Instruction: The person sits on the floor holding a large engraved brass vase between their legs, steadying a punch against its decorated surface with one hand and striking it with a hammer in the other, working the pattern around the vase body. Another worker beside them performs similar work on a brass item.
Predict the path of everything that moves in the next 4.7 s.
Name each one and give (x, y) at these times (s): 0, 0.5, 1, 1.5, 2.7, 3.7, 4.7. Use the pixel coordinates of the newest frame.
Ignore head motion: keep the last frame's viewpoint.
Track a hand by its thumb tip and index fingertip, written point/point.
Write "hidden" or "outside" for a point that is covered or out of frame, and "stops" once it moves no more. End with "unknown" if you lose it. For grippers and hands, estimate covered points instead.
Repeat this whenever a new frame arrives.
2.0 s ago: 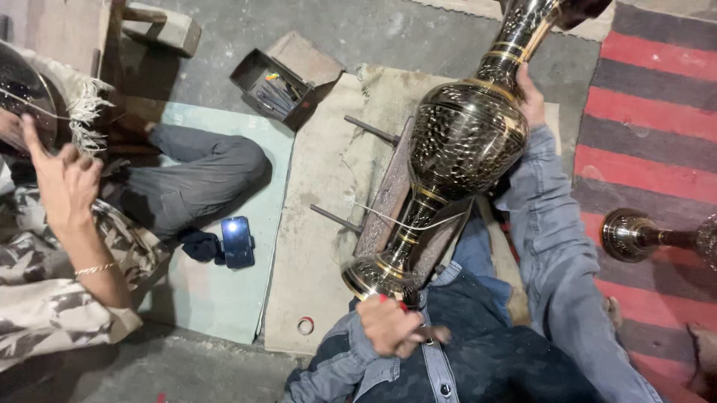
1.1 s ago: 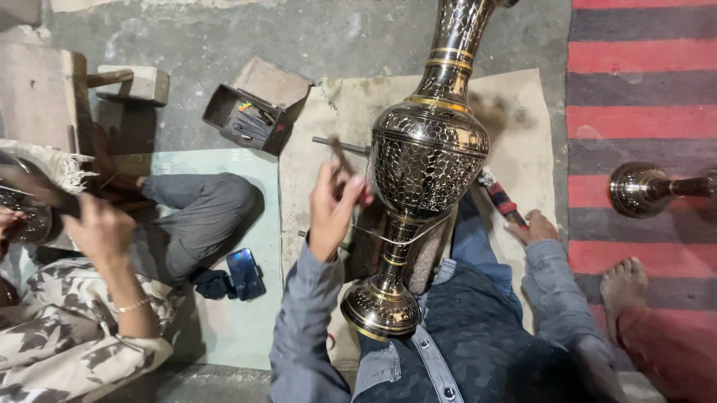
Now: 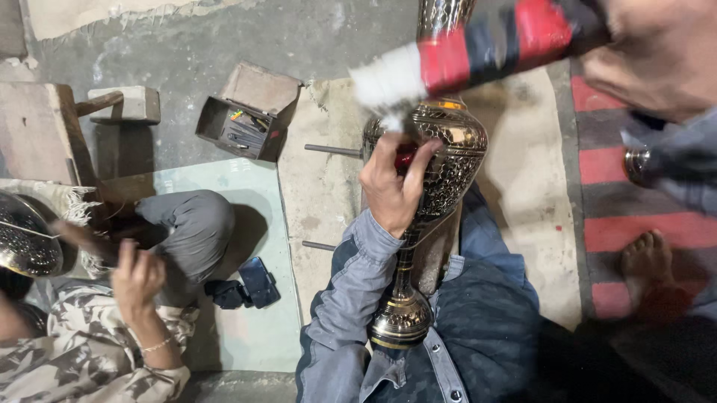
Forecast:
metal engraving punch with red grip: (399, 137) (403, 137) (402, 131) (402, 141) (355, 126) (414, 131) (410, 131)
red, black and white taped hammer stick: (476, 53) (475, 63) (458, 45) (463, 42) (513, 94) (620, 44) (595, 40)
left hand: (432, 144)/(405, 120) (432, 144)/(410, 127) (425, 144)/(403, 123) (424, 144)/(399, 121) (386, 125)/(360, 103) (433, 145)/(404, 114) (419, 150)/(403, 122)
right hand: (554, 70)/(536, 26) (585, 52)/(555, 16) (526, 49)/(528, 31) (545, 48)/(539, 26) (588, 116)/(595, 90) (555, 79)/(559, 46) (548, 85)/(536, 44)

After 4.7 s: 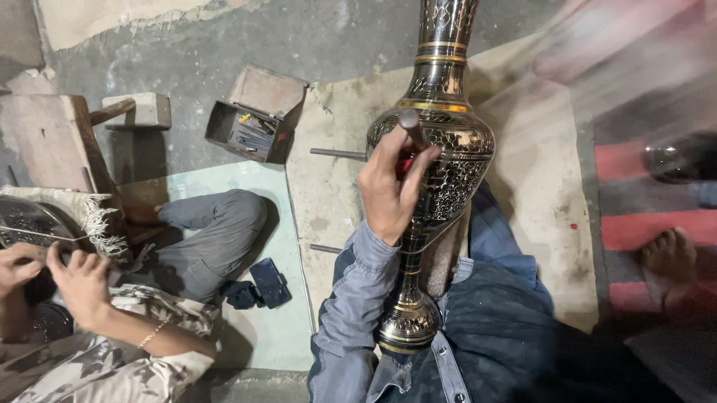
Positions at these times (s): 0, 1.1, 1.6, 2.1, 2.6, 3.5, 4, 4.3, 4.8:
metal engraving punch with red grip: (416, 132) (405, 146) (409, 156) (403, 162) (403, 153) (412, 137) (341, 138) (395, 125) (397, 146)
red, black and white taped hammer stick: (605, 39) (433, 76) (454, 88) (490, 78) (419, 86) (418, 73) (549, 172) (544, 182) (582, 42)
left hand: (425, 151)/(408, 123) (424, 153)/(401, 140) (424, 157)/(406, 148) (423, 158)/(406, 139) (424, 159)/(402, 141) (426, 153)/(404, 133) (374, 150)/(349, 128) (422, 150)/(397, 120) (426, 158)/(399, 136)
right hand: (558, 83)/(545, 40) (532, 73)/(508, 36) (553, 80)/(525, 45) (580, 76)/(559, 38) (529, 69)/(498, 24) (508, 59)/(511, 38) (518, 190)/(527, 173) (531, 198)/(540, 191) (545, 60)/(540, 43)

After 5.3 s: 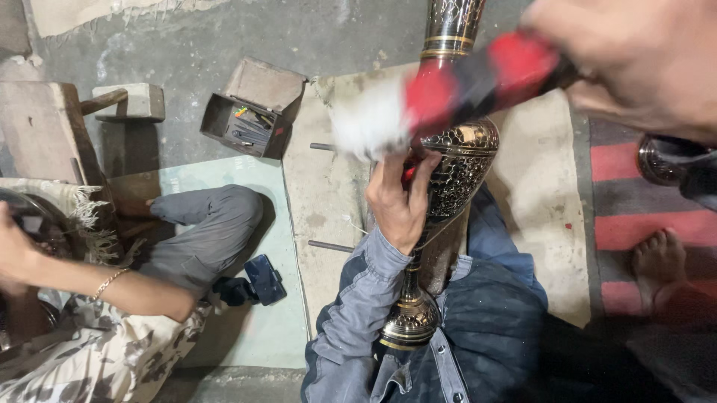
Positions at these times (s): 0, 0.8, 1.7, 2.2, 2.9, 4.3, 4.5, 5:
metal engraving punch with red grip: (413, 153) (415, 154) (420, 155) (425, 153) (417, 144) (446, 97) (467, 112) (454, 120)
red, black and white taped hammer stick: (459, 92) (471, 79) (445, 97) (475, 64) (539, 207) (625, 123) (566, 117) (555, 45)
left hand: (432, 156)/(412, 141) (431, 157)/(415, 145) (436, 156)/(418, 137) (442, 157)/(425, 133) (434, 154)/(415, 117) (454, 132)/(437, 82) (461, 137)/(453, 95) (460, 135)/(455, 93)
right hand: (539, 82)/(518, 40) (568, 71)/(543, 33) (532, 65)/(521, 36) (552, 79)/(542, 40) (517, 219)/(525, 215) (589, 161)/(589, 152) (623, 124)/(618, 104) (592, 65)/(594, 47)

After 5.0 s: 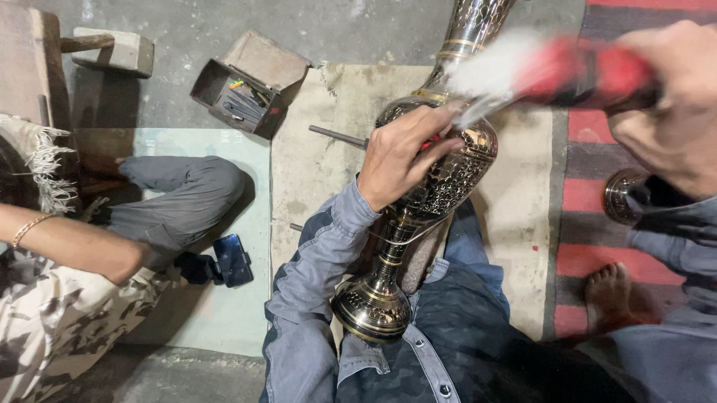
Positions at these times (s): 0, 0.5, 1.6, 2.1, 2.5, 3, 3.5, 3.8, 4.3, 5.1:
metal engraving punch with red grip: (455, 127) (468, 124) (456, 131) (462, 121) (455, 117) (465, 125) (452, 136) (471, 130) (460, 137) (459, 116)
red, black and white taped hammer stick: (558, 73) (628, 50) (561, 95) (576, 66) (676, 29) (628, 49) (536, 80) (661, 54) (558, 84) (629, 25)
left hand: (458, 143)/(461, 100) (462, 147)/(463, 110) (462, 151)/(474, 110) (462, 140)/(463, 98) (454, 149)/(448, 105) (458, 153)/(454, 118) (461, 153)/(462, 113) (461, 152)/(466, 113) (462, 153)/(467, 115) (461, 143)/(454, 102)
right hand: (586, 97)/(592, 81) (590, 82)/(585, 83) (612, 90)/(599, 81) (649, 68)/(642, 61) (618, 54)/(625, 36) (590, 84)/(599, 69) (580, 90)/(590, 57) (569, 85)/(596, 77) (607, 93)/(622, 78) (616, 68)/(604, 42)

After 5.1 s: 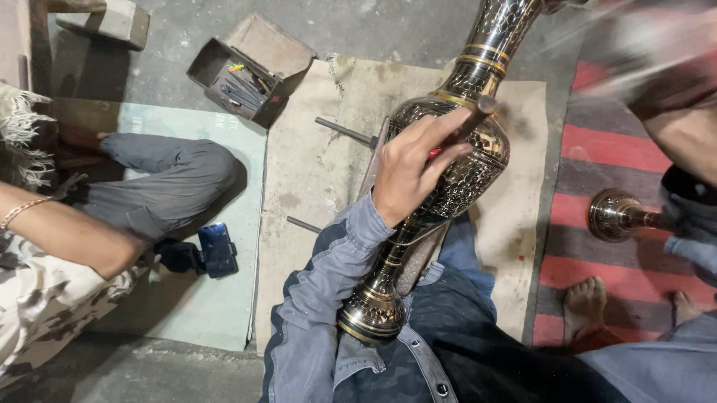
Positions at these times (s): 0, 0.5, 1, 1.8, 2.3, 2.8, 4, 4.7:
metal engraving punch with red grip: (469, 122) (459, 131) (466, 134) (447, 152) (472, 136) (460, 140) (434, 106) (520, 159)
red, black and white taped hammer stick: (639, 50) (690, 26) (601, 66) (522, 99) (550, 74) (572, 102) (498, 236) (653, 197)
left hand: (468, 149)/(466, 108) (459, 157)/(455, 115) (463, 159)/(463, 122) (464, 163)/(463, 125) (464, 162)/(461, 133) (466, 161)/(470, 128) (439, 146)/(433, 104) (485, 173)/(528, 141)
right hand: (621, 90)/(613, 64) (606, 80)/(619, 53) (575, 90)/(591, 83) (560, 106)/(571, 93) (578, 103)/(581, 66) (650, 125)/(648, 100) (476, 244)/(480, 231) (637, 161)/(670, 154)

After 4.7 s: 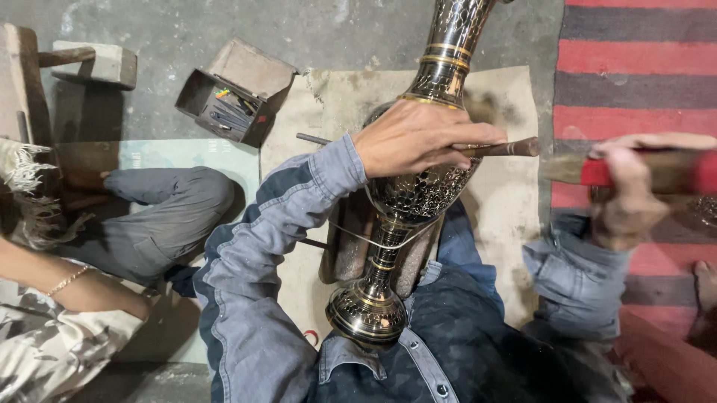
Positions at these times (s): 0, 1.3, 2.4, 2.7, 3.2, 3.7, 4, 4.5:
red, black and white taped hammer stick: (644, 171) (670, 162) (653, 143) (669, 154) (631, 148) (614, 146) (602, 142) (655, 145)
right hand: (623, 136)/(656, 125) (606, 145)/(631, 136) (570, 125)/(588, 120) (603, 127)/(634, 119) (593, 142)/(623, 126) (622, 137)/(642, 135) (631, 138)/(634, 135) (649, 132)/(648, 127)

